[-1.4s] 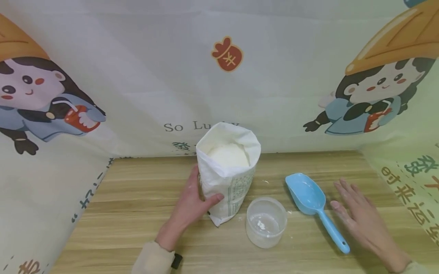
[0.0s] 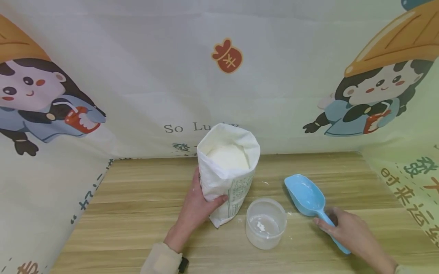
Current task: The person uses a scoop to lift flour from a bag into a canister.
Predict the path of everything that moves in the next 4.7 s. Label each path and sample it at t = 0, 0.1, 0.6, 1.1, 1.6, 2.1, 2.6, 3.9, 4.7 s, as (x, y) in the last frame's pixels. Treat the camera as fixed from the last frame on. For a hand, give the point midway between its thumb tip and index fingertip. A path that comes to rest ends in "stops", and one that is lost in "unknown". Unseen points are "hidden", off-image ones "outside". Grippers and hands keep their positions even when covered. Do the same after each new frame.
blue plastic scoop: (311, 202) (311, 203) (317, 191) (321, 170) (308, 154) (278, 137) (256, 139) (241, 153) (236, 157)
right hand: (307, 210) (308, 210) (315, 200) (319, 184) (307, 170) (291, 143) (270, 137) (251, 146) (243, 155)

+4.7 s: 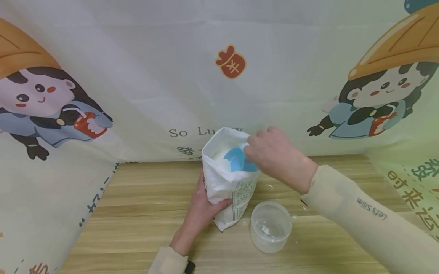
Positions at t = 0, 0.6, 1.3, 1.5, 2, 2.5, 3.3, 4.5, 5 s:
blue plastic scoop: (240, 160) (239, 161) (240, 160) (241, 158) (244, 156) (247, 155) (247, 155) (246, 152) (244, 152)
right hand: (247, 158) (245, 163) (247, 161) (250, 160) (254, 159) stops

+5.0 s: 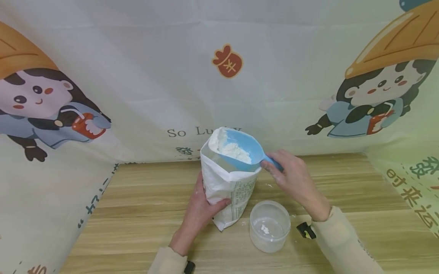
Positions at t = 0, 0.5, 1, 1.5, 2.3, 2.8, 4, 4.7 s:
blue plastic scoop: (243, 151) (248, 149) (267, 141) (289, 145) (310, 160) (314, 176) (309, 206) (307, 209)
right hand: (254, 160) (259, 157) (277, 152) (298, 156) (317, 168) (321, 182) (317, 202) (315, 203)

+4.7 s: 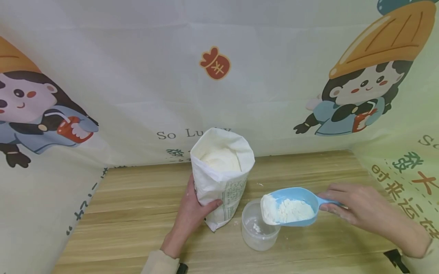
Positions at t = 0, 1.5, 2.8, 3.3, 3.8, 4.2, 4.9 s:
blue plastic scoop: (296, 206) (290, 207) (283, 207) (280, 208) (279, 209) (276, 209) (275, 209)
right hand: (304, 200) (296, 195) (288, 195) (284, 195) (281, 195) (284, 193) (283, 190)

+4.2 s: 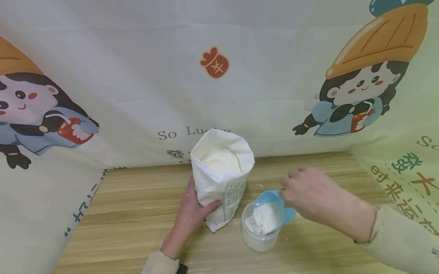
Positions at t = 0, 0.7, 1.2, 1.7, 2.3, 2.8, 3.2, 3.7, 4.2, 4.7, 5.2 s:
blue plastic scoop: (275, 210) (274, 209) (278, 208) (284, 205) (288, 203) (290, 193) (293, 173) (285, 154) (268, 144) (252, 145) (243, 151)
right hand: (283, 194) (282, 191) (284, 195) (292, 194) (297, 196) (301, 191) (307, 175) (298, 158) (281, 147) (268, 146) (256, 148)

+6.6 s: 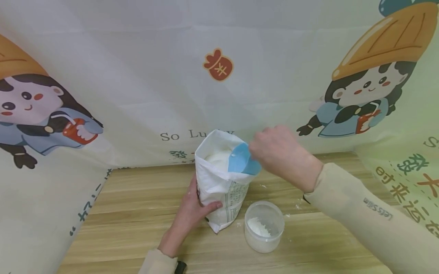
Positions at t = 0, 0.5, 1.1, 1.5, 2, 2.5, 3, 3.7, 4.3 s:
blue plastic scoop: (244, 160) (240, 160) (234, 161) (231, 162) (228, 162) (231, 162) (231, 162) (234, 161) (236, 160)
right hand: (258, 152) (252, 156) (245, 160) (241, 161) (237, 161) (236, 163) (238, 165) (243, 164) (246, 164)

